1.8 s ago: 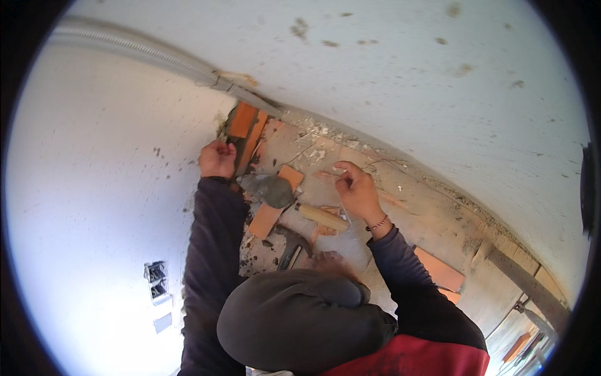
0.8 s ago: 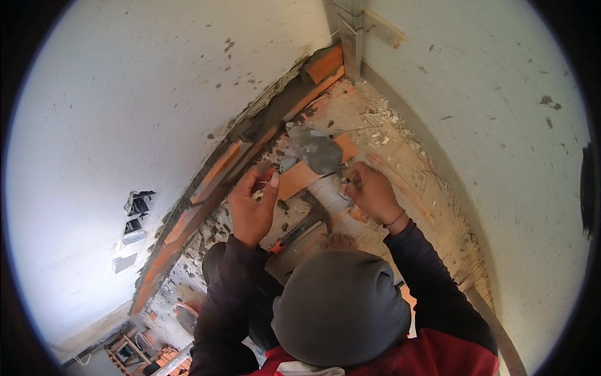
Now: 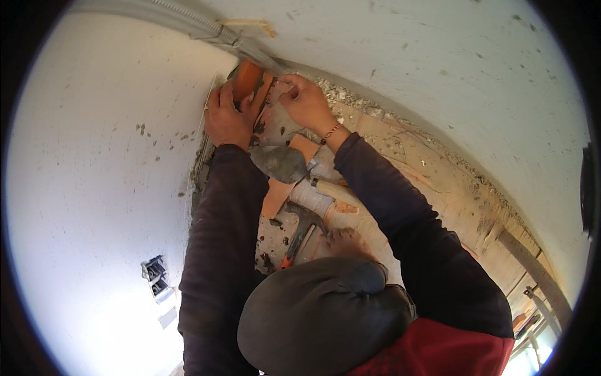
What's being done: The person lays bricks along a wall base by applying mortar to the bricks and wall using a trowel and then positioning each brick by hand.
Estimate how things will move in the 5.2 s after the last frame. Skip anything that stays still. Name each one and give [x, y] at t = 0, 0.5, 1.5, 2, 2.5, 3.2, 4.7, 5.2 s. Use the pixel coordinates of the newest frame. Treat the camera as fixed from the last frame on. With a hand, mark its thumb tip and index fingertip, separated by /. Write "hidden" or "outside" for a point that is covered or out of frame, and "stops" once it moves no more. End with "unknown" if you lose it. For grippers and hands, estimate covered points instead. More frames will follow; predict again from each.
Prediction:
steel trowel with wooden handle: [285, 165] [285, 165] [285, 165] [285, 165] [285, 165] [285, 165] [285, 165] [224, 249]
thin white guide string: [221, 86] [216, 72] [208, 75] [209, 74] [216, 86] [190, 191] hidden hidden
left hand: [245, 98]/[230, 83] [244, 77]/[234, 63] [241, 77]/[232, 67] [244, 76]/[236, 66] [248, 96]/[233, 74] [243, 268]/[230, 252] outside/[244, 354] outside/[273, 355]
right hand: [282, 96]/[281, 82] [250, 101]/[254, 96] [236, 104]/[246, 102] [240, 99]/[250, 101] [262, 103]/[265, 99] [274, 74]/[256, 56] [335, 174]/[329, 163] [243, 255]/[229, 251]

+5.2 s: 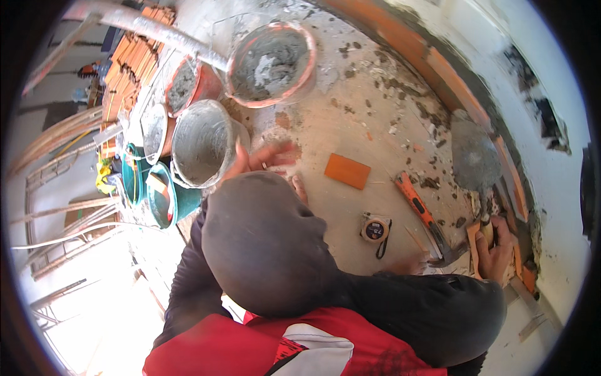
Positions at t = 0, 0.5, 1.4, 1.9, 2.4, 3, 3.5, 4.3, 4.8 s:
steel trowel with wooden handle: [476, 164] [301, 43] [289, 75] [284, 72] [293, 56] [293, 58] [282, 48] [188, 101] [184, 98]
grey mortar-coated bucket: [207, 143] [207, 143] [192, 217] [188, 265] stops
red bucket full of mortar: [191, 85] [191, 85] [191, 85] [191, 85] [187, 85] [205, 110] [215, 111] stops
left hand: [236, 142]/[288, 143] [206, 200]/[228, 195] [163, 249]/[171, 234] [179, 297]/[180, 304] [165, 113]/[174, 100] [190, 155]/[200, 144] [190, 37]/[167, 46] [230, 186]/[260, 186] [216, 184]/[248, 185]
right hand: [482, 235]/[492, 221] [336, 82]/[331, 66] [315, 105]/[315, 95] [315, 101]/[318, 94] [320, 90]/[326, 83] [320, 90]/[326, 85] [321, 79]/[327, 72] [201, 98]/[200, 90] [184, 92]/[188, 88]

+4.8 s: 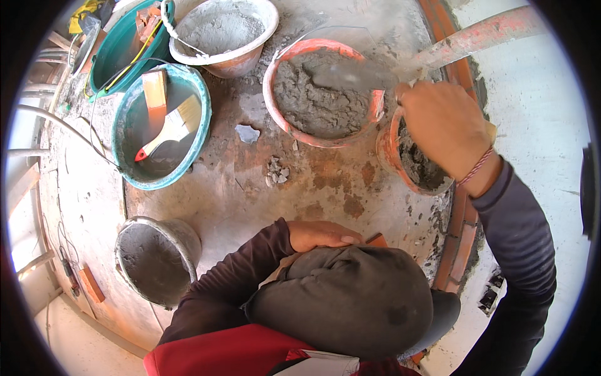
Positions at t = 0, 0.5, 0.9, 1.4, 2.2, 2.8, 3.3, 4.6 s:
steel trowel with wooden handle: [364, 75] [389, 55] [371, 65] [380, 56] [367, 76] [374, 64] [361, 88] [405, 361]
left hand: [352, 242]/[364, 253] [355, 234]/[349, 247] [386, 239]/[384, 242] [397, 263]/[424, 261] [380, 242]/[389, 244] [379, 225]/[382, 247] [365, 226]/[383, 246] [462, 279]/[441, 258]
right hand: [414, 108]/[415, 108] [417, 66]/[433, 68] [410, 81]/[423, 84] [406, 57]/[431, 65] [405, 96]/[414, 115] [401, 72]/[420, 76] [383, 85]/[408, 102] [386, 366]/[386, 363]

